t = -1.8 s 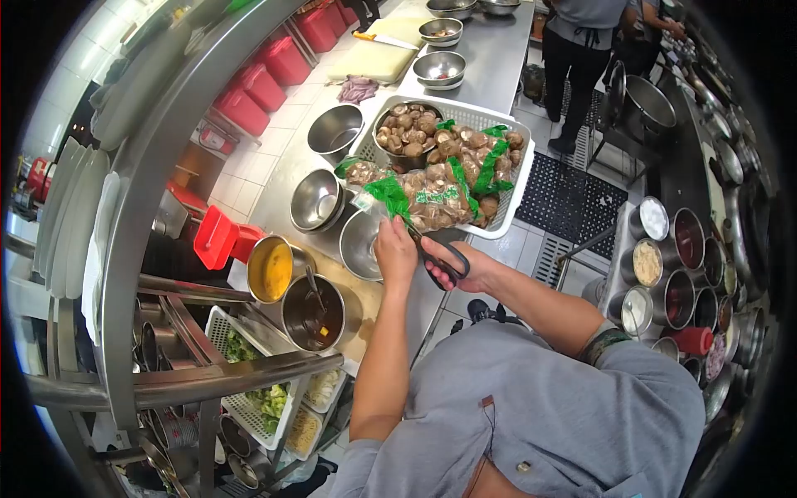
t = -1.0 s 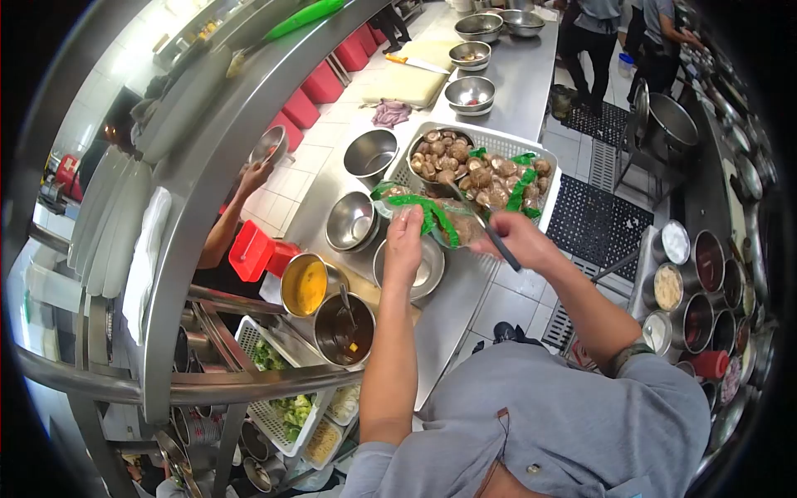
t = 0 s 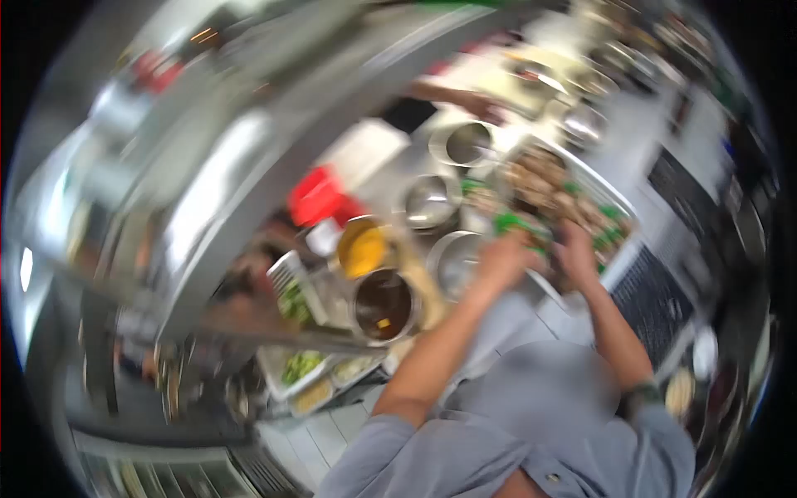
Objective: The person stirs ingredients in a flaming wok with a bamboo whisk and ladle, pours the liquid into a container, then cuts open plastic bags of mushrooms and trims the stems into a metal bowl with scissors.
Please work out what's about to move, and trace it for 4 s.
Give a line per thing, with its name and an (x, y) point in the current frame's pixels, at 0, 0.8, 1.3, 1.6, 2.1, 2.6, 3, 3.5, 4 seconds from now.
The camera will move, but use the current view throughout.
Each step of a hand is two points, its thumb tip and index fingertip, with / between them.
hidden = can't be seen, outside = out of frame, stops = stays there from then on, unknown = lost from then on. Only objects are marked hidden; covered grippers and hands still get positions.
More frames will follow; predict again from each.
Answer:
black-handled scissors: (559, 249) (524, 306) (471, 315) (578, 290) (528, 282) (497, 331) (488, 336) (486, 341) (501, 347)
clear and green plastic mushroom bag: (529, 232) (538, 222) (532, 222) (513, 224) stops
brown shiitake mushroom: hidden hidden hidden hidden hidden (448, 317) (449, 321) (452, 322) (479, 297)
left hand: (532, 256)/(526, 241) (529, 243)/(523, 220) (516, 226)/(516, 218) (483, 223)/(482, 215) (468, 323)/(468, 303) (458, 326)/(452, 307) (454, 331)/(446, 309) (454, 331)/(446, 312) (484, 310)/(475, 285)
right hand: (557, 243)/(559, 233) (512, 306)/(521, 296) (479, 327)/(479, 312) (565, 306)/(574, 284) (535, 292)/(546, 279) (490, 351)/(514, 329) (487, 354)/(508, 337) (478, 356)/(503, 348) (485, 358)/(501, 362)

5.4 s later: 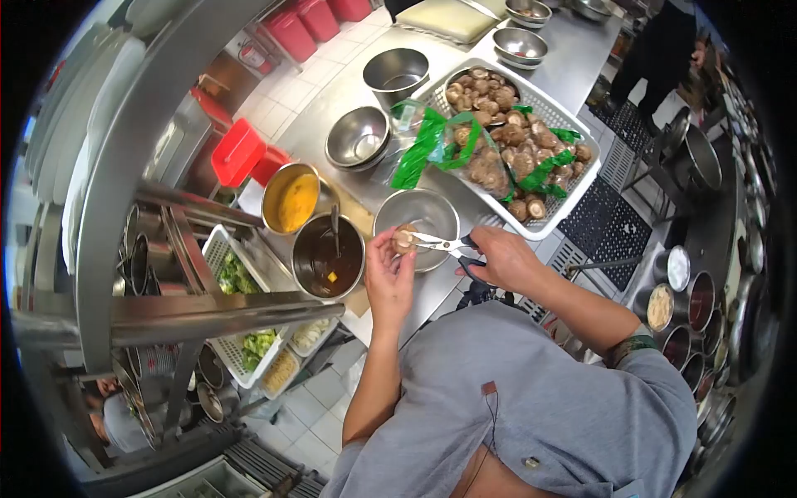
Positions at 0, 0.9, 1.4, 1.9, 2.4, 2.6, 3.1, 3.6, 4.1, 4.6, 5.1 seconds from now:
black-handled scissors: (453, 247) (448, 268) (461, 251) (455, 258) (515, 278) (525, 274) (530, 272) (453, 247) (438, 266) (444, 266) (452, 268)
brown shiitake mushroom: (403, 237) (404, 241) (396, 239) (407, 226) (511, 192) hidden hidden hidden hidden hidden hidden
brown shiitake mushroom: hidden hidden hidden hidden hidden hidden (447, 153) (399, 238) (391, 250) (399, 251) (392, 250)
left hand: (413, 252)/(397, 234) (403, 249)/(393, 236) (394, 244)/(384, 234) (403, 238)/(392, 222) (500, 201)/(489, 183) (475, 153)/(469, 143) (444, 162)/(445, 149) (406, 254)/(389, 230) (397, 262)/(382, 241) (404, 265)/(390, 242) (397, 263)/(381, 241)
right hand: (463, 271)/(479, 247) (435, 285)/(462, 283) (445, 268)/(465, 271) (445, 277)/(466, 277) (505, 292)/(521, 293) (516, 290)/(532, 291) (516, 285)/(528, 276) (453, 283)/(479, 251) (430, 296)/(461, 275) (435, 299)/(463, 274) (444, 290)/(458, 286)

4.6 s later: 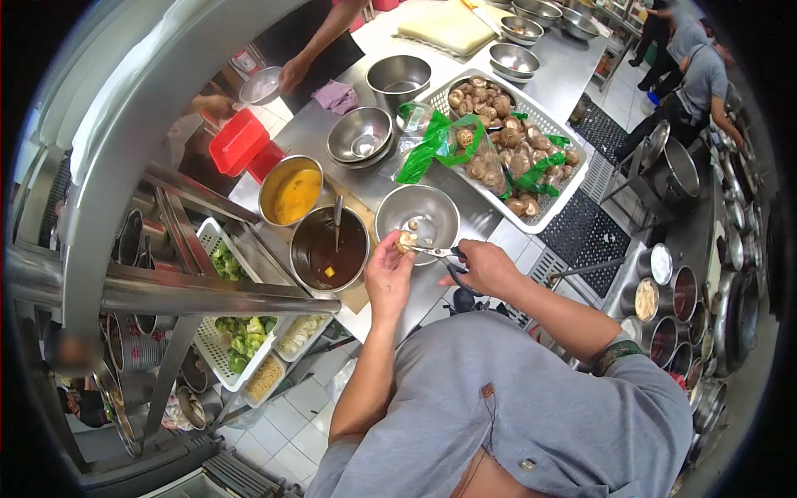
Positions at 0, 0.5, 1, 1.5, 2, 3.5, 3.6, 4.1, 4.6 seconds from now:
black-handled scissors: (450, 255) (458, 257) (469, 254) (514, 266) (521, 263) (445, 250) (449, 256) (457, 256) (514, 261)
brown shiitake mushroom: (406, 240) (400, 238) (418, 227) (530, 182) hidden hidden hidden hidden hidden
brown shiitake mushroom: hidden hidden hidden hidden hidden (401, 244) (403, 243) (407, 233) (443, 203)
left hand: (411, 253)/(396, 232) (405, 250)/(389, 230) (422, 244)/(404, 216) (516, 181)/(508, 162) (488, 179)/(471, 166) (402, 247)/(391, 230) (400, 244)/(390, 229) (402, 234)/(398, 223) (454, 196)/(447, 186)
right hand: (442, 286)/(467, 263) (453, 276)/(462, 277) (465, 277)/(482, 272) (507, 279)/(524, 281) (511, 273)/(524, 276) (440, 274)/(465, 258) (441, 275)/(465, 268) (451, 278)/(464, 276) (505, 275)/(520, 279)

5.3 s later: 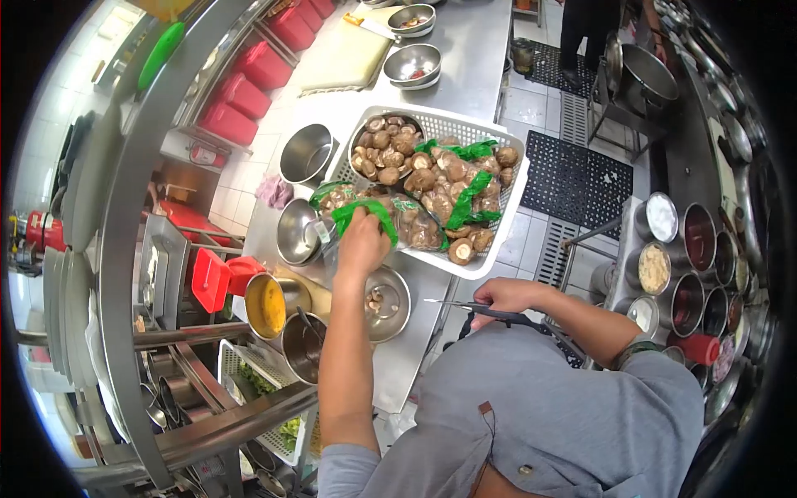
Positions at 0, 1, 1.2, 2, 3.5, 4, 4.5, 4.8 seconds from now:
black-handled scissors: (478, 308) (397, 334) (393, 335) (418, 339) (479, 307) (470, 321) (397, 327) (393, 332)
brown shiitake mushroom: hidden hidden hidden hidden hidden (362, 264) (353, 328) (356, 334)
left hand: (380, 232)/(377, 228) (357, 348)/(342, 333) (356, 349)/(344, 333) (359, 338)/(353, 324) (401, 231)/(395, 217) (357, 259)/(358, 254) (343, 335)/(350, 322) (351, 340)/(355, 328)
right hand: (473, 328)/(492, 317) (405, 363)/(422, 329) (402, 358)/(414, 329) (410, 362)/(436, 345) (471, 328)/(490, 317) (458, 341)/(477, 326) (401, 353)/(421, 328) (398, 353)/(412, 329)

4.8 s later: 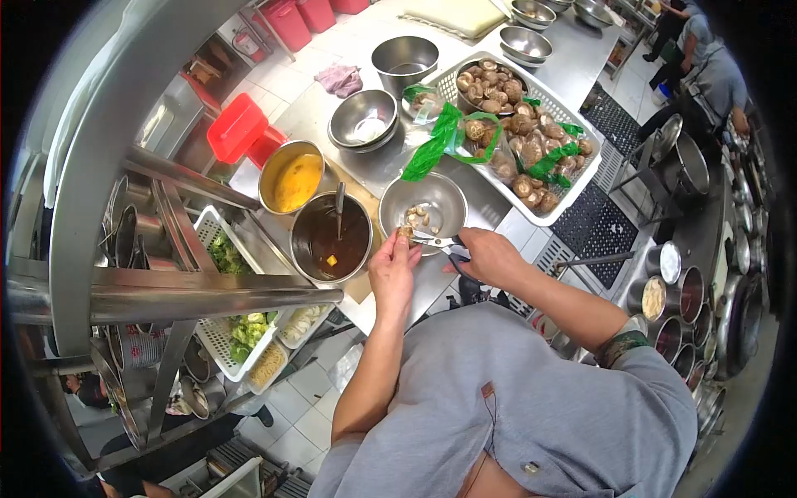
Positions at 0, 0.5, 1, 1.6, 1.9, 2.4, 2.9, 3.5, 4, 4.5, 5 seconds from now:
black-handled scissors: (448, 244) (466, 252) (493, 249) (551, 257) (543, 256) (495, 231) (460, 238) (483, 231) (483, 220) (470, 230) (472, 244)
brown shiitake mushroom: (405, 233) (409, 228) (436, 216) hidden hidden hidden hidden hidden hidden hidden hidden
brown shiitake mushroom: hidden hidden hidden hidden hidden (427, 202) (417, 222) (410, 221) (429, 221) (426, 222) (416, 212)
left hand: (402, 235)/(401, 229) (400, 229)/(404, 221) (428, 212)/(430, 206) (486, 136)/(479, 133) (478, 128)/(474, 130) (416, 206)/(424, 197) (413, 230)/(418, 222) (404, 224)/(411, 219) (422, 218)/(421, 215) (418, 218)/(416, 218) (404, 218)/(402, 206)
right hand: (446, 268)/(469, 249) (460, 274)/(476, 272) (486, 268)/(505, 269) (545, 272)/(555, 275) (539, 272)/(549, 272) (490, 261)/(510, 244) (458, 269)/(482, 248) (481, 261)/(502, 239) (498, 237)/(507, 210) (480, 251)/(499, 235) (467, 271)/(479, 261)

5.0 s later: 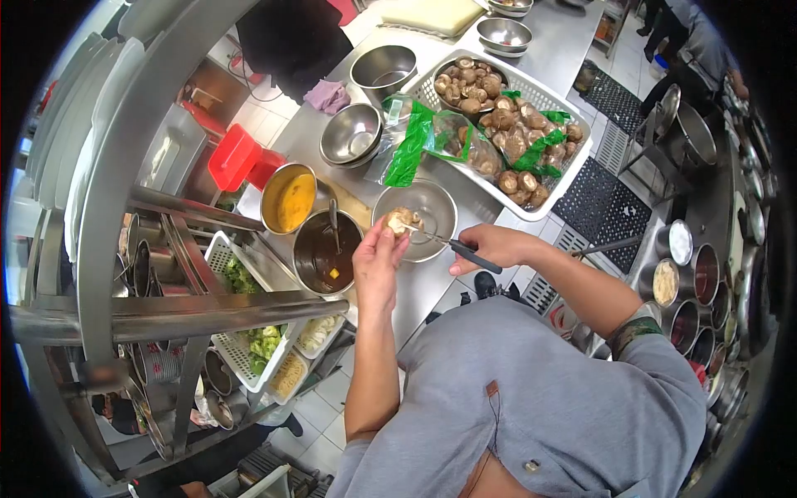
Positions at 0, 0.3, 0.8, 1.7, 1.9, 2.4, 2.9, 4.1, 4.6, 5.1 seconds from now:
black-handled scissors: (457, 248) (465, 244) (558, 232) (569, 224) (559, 221) (550, 222) (471, 239) (467, 259) (518, 257) (552, 247)
brown shiitake mushroom: (400, 222) (411, 215) (503, 152) hidden hidden hidden hidden hidden hidden hidden
brown shiitake mushroom: hidden hidden hidden hidden hidden hidden (414, 211) (412, 230) (519, 96) hidden
left hand: (387, 229)/(387, 217) (401, 223)/(401, 210) (496, 160)/(484, 144) (438, 119)/(434, 117) (456, 143)/(451, 138) (492, 161)/(478, 153) (407, 211)/(406, 205) (402, 235)/(404, 228) (513, 90)/(510, 93) (425, 116)/(421, 115)
right hand: (451, 275)/(468, 263) (455, 266)/(479, 258) (549, 248)/(562, 253) (562, 238)/(567, 243) (551, 236)/(557, 235) (539, 237)/(544, 237) (466, 269)/(493, 251) (458, 280)/(475, 275) (510, 271)/(522, 275) (544, 261)/(554, 260)

